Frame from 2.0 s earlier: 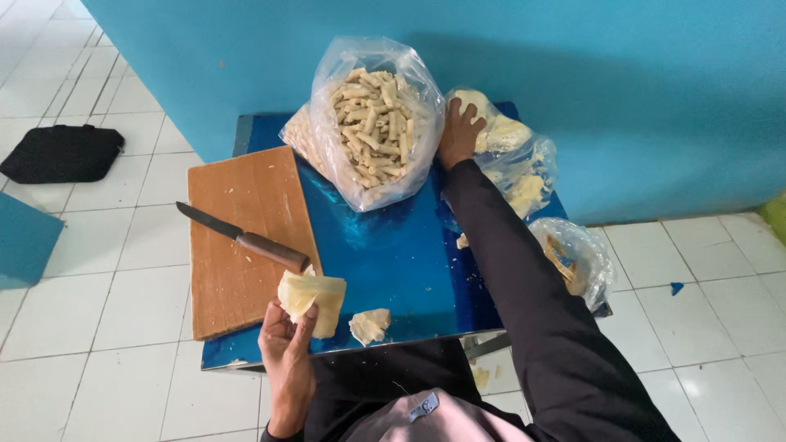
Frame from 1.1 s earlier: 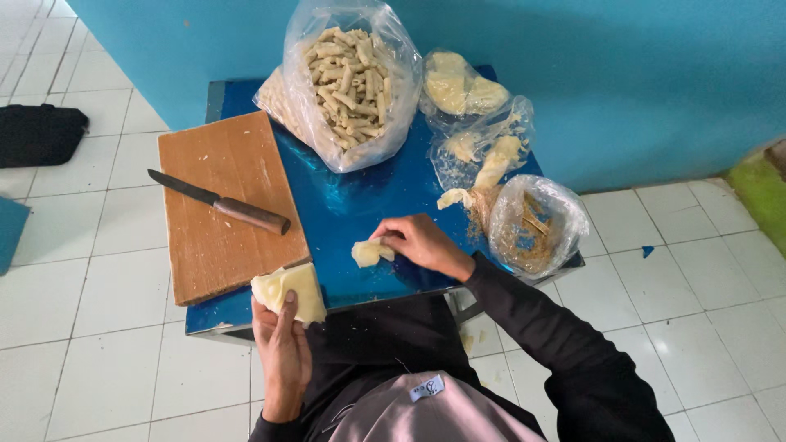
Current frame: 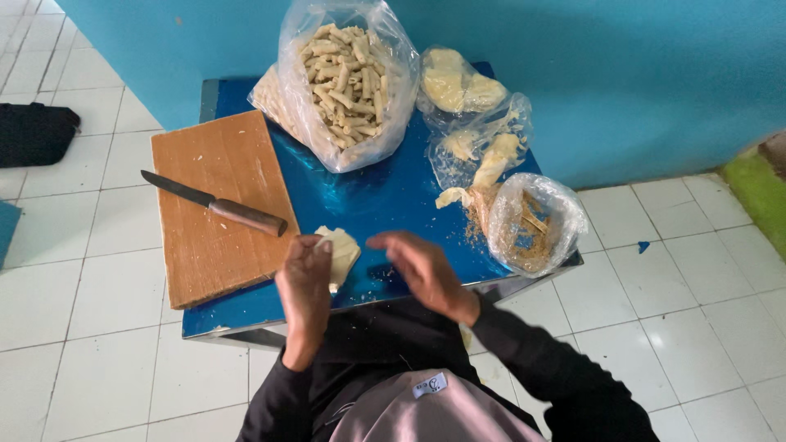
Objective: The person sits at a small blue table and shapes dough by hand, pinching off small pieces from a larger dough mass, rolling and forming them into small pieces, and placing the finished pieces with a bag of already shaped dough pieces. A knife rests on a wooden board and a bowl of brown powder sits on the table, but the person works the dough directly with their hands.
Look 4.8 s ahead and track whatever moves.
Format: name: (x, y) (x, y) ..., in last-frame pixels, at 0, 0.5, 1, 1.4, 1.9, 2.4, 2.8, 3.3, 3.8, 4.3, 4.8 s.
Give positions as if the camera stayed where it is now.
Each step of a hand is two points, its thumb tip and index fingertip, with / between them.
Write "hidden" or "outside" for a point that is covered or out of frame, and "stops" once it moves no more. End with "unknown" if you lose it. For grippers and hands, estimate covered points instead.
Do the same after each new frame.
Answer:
thin dough wrapper piece: (384, 248) (371, 260) (387, 244) (395, 242) (424, 236) (414, 248) (417, 246) (403, 245) (405, 253) stops
thin dough wrapper piece: hidden hidden hidden (372, 253) (362, 214) (359, 223) stops
left hand: (331, 242)/(331, 244) (360, 256)/(357, 255) (367, 248)/(375, 247) (363, 250)/(368, 251) (365, 229)/(354, 197) (405, 253)/(397, 248) (406, 252)/(402, 249) (384, 265)/(396, 239) (418, 300)/(408, 257) (418, 299)/(407, 258) (416, 301)/(398, 260)
right hand: (389, 255)/(375, 243) (405, 268)/(403, 224) (380, 259)/(393, 232) (414, 237)/(411, 238) (424, 229)/(425, 235) (422, 226)/(424, 230) (426, 225)/(424, 229) (406, 277)/(397, 261) (464, 186)/(445, 177) (447, 152)/(445, 156) (426, 246)/(393, 238)

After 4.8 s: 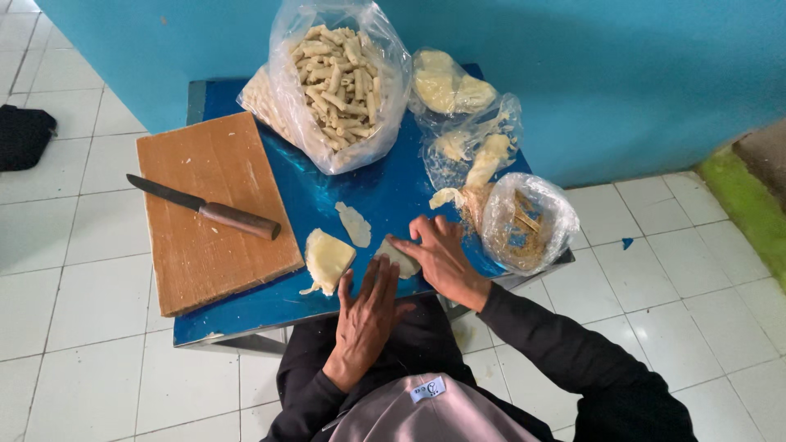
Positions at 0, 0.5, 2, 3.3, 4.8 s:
left hand: (409, 306)/(393, 263) (410, 305)/(395, 266) (388, 270)/(387, 258) (409, 288)/(401, 256) (408, 287)/(405, 256)
right hand: (422, 250)/(389, 240) (429, 247)/(403, 233) (513, 220)/(513, 218) (446, 287)/(427, 272) (418, 271)/(416, 267)

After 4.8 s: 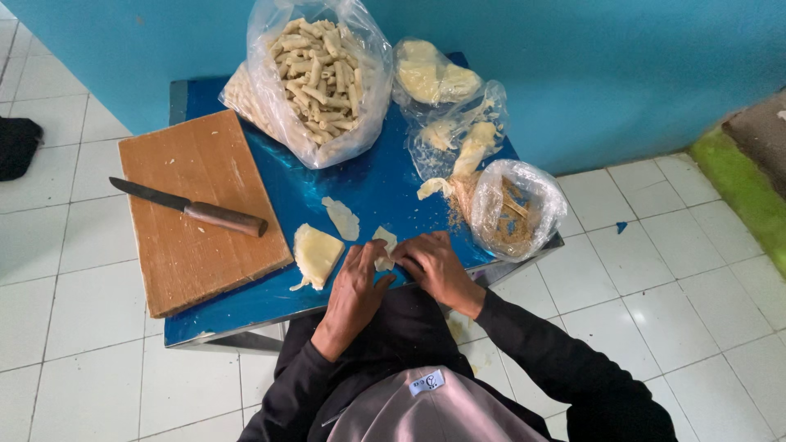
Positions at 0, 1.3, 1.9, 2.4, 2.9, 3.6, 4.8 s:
thin dough wrapper piece: (384, 248) (381, 244) (379, 243) (378, 243) (378, 237) (371, 226) hidden
left hand: (389, 277)/(384, 246) (379, 257)/(379, 246) (374, 257)/(373, 243) (369, 254)/(370, 240) (361, 251)/(366, 236) (317, 259)/(314, 243) (315, 264)/(308, 244)
right hand: (399, 261)/(396, 257) (389, 253)/(390, 249) (385, 252)/(386, 247) (385, 251)/(386, 245) (385, 241)/(385, 235) (380, 231)/(371, 220) (333, 202)/(339, 193)

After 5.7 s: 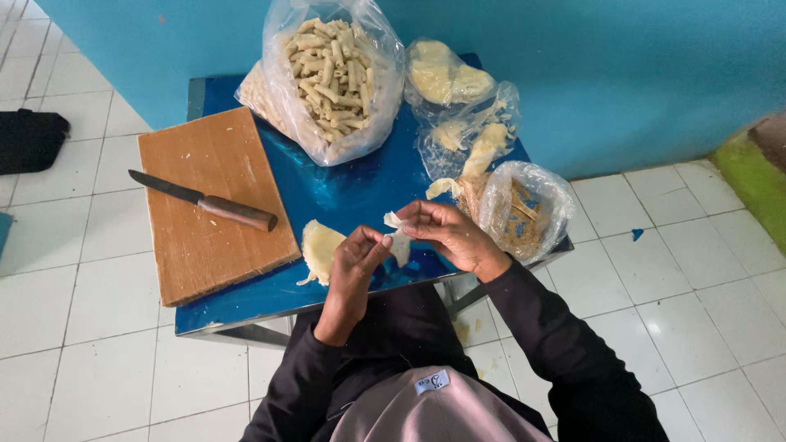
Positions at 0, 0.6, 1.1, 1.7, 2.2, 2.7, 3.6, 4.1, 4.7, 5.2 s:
thin dough wrapper piece: (397, 238) (395, 217) (402, 238) (399, 238) stops
left hand: (390, 239)/(385, 243) (364, 236)/(369, 213) (399, 267)/(399, 236) (419, 279)/(403, 238) (414, 280)/(399, 240) (415, 283)/(399, 244) (418, 281)/(402, 246) (384, 265)/(360, 249) (379, 252)/(366, 238) (379, 253)/(374, 244)
right hand: (411, 226)/(402, 217) (399, 231)/(392, 218) (431, 234)/(410, 224) (438, 139)/(445, 145) (438, 183)/(410, 190) (426, 230)/(400, 214) (543, 211)/(529, 211) (519, 238)/(514, 233) (432, 226)/(437, 229) (421, 255)/(396, 243)

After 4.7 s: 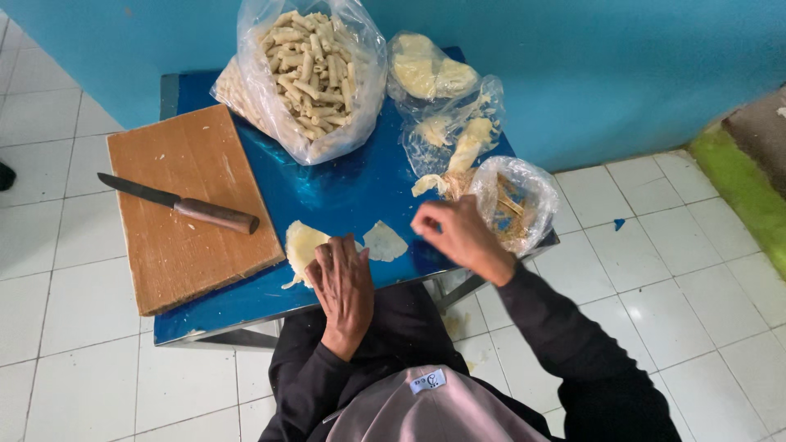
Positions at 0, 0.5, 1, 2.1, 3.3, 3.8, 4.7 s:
left hand: (365, 253)/(351, 239) (365, 253)/(360, 245) (366, 253)/(363, 244) (385, 265)/(383, 240) (379, 249)/(378, 237) (378, 243)/(375, 234) (373, 240)/(373, 226)
right hand: (416, 225)/(421, 228) (406, 253)/(382, 242) (412, 253)/(409, 239) (398, 249)/(393, 245) (388, 243)/(388, 240) (388, 243)/(390, 236) (396, 235)/(387, 226)

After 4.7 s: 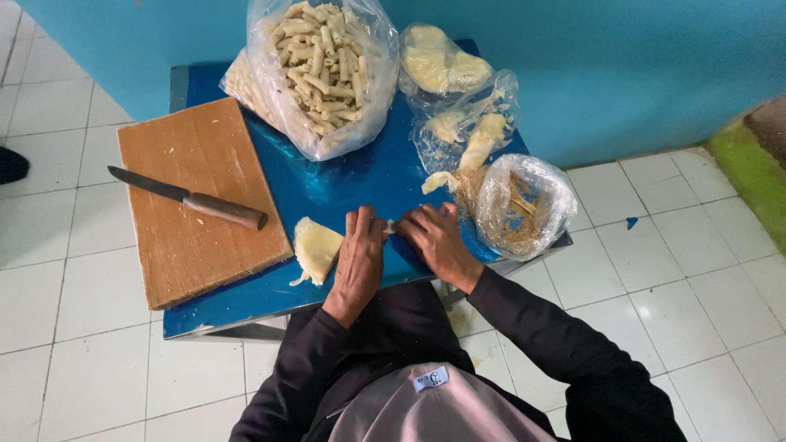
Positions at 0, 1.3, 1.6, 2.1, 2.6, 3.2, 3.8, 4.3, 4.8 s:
thin dough wrapper piece: (389, 227) (374, 242) (372, 254) (369, 271) (380, 278) (314, 79) hidden hidden hidden
left hand: (382, 239)/(382, 225) (357, 259)/(350, 224) (368, 255)/(370, 244) (372, 271)/(373, 265) (373, 278)/(374, 269) (321, 281)/(318, 273) (435, 250)/(426, 227) (471, 209)/(466, 200) (474, 213)/(465, 185)
right hand: (406, 234)/(396, 225) (388, 246)/(382, 240) (389, 257)/(381, 246) (384, 282)/(382, 272) (391, 288)/(400, 276) (351, 117)/(339, 84) (535, 194)/(561, 146) (521, 181)/(530, 150) (516, 174)/(509, 156)

